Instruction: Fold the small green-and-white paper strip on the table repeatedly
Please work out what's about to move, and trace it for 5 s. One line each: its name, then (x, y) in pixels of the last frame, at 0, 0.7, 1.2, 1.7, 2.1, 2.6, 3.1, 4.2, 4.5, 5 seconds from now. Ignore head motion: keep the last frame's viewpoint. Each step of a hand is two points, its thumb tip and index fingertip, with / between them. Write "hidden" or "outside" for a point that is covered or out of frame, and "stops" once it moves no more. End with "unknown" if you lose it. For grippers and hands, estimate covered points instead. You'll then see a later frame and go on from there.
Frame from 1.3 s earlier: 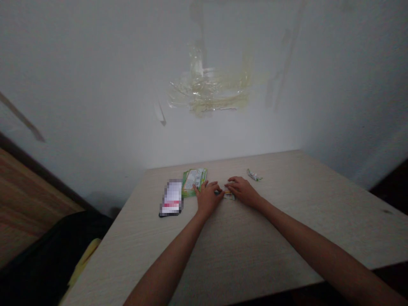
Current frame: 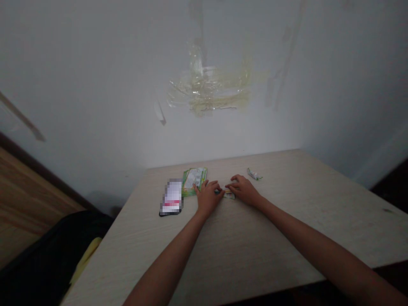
right hand: (229, 187)/(227, 186) (230, 187)/(226, 187) (229, 187)/(225, 186) (231, 186)/(227, 186) (232, 188)/(228, 189) (232, 190)/(229, 191) (232, 190)/(230, 192) (236, 193)/(232, 194) (235, 194)/(235, 196) (235, 195)/(236, 197)

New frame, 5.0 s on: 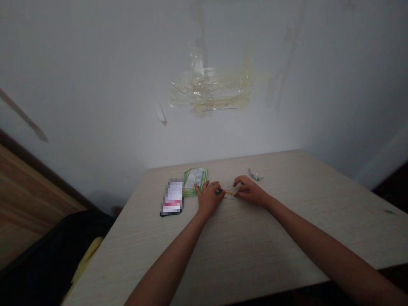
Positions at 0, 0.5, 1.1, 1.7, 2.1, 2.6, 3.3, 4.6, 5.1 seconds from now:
right hand: (236, 195)/(236, 197) (236, 195)/(237, 197) (234, 199)/(232, 200) (234, 196)/(229, 196) (234, 192)/(229, 191) (232, 189)/(228, 186) (232, 189)/(228, 188) (231, 193)/(226, 192) (230, 193)/(226, 192)

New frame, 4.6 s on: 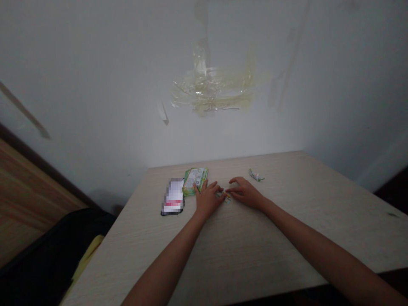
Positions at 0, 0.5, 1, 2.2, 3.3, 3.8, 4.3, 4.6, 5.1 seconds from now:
right hand: (231, 193)/(226, 192) (231, 193)/(226, 192) (232, 191)/(228, 191) (232, 195)/(228, 195) (235, 200)/(229, 199) (235, 201)/(229, 201) (236, 203)/(230, 205) (238, 205)/(231, 206) (236, 201)/(230, 199)

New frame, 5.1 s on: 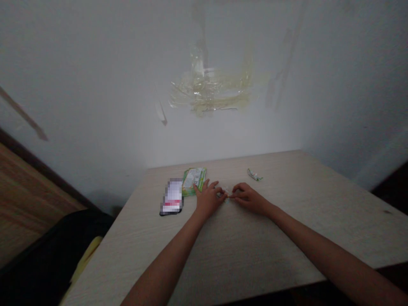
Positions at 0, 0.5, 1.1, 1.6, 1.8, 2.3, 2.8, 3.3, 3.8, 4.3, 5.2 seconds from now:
right hand: (235, 200)/(229, 199) (236, 202)/(228, 201) (236, 204)/(230, 204) (234, 199)/(228, 198) (234, 197)/(229, 195) (232, 193)/(228, 191) (233, 189)/(229, 187) (232, 193)/(226, 193) (235, 199)/(229, 201) (236, 203)/(230, 205) (233, 199)/(231, 200)

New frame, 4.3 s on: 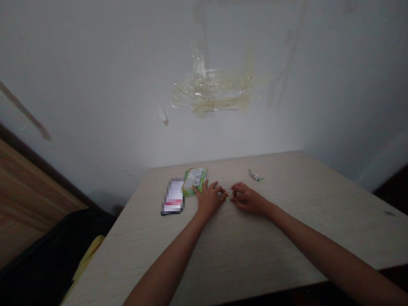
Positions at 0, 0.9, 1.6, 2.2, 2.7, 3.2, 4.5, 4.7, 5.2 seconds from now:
right hand: (237, 203)/(231, 205) (233, 199)/(232, 200) (231, 191)/(231, 192) (230, 188)/(228, 186) (231, 189)/(229, 189) (232, 193)/(230, 196) (234, 202)/(231, 205) (234, 199)/(233, 202) (233, 195)/(228, 196)

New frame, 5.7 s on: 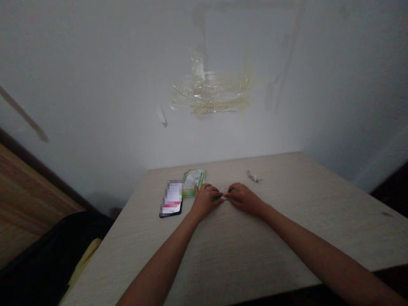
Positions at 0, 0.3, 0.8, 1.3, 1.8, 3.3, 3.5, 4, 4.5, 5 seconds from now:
right hand: (231, 200)/(224, 197) (230, 199)/(224, 197) (229, 200)/(224, 196) (228, 195)/(227, 196) (228, 191)/(228, 192) (231, 194)/(227, 191) stops

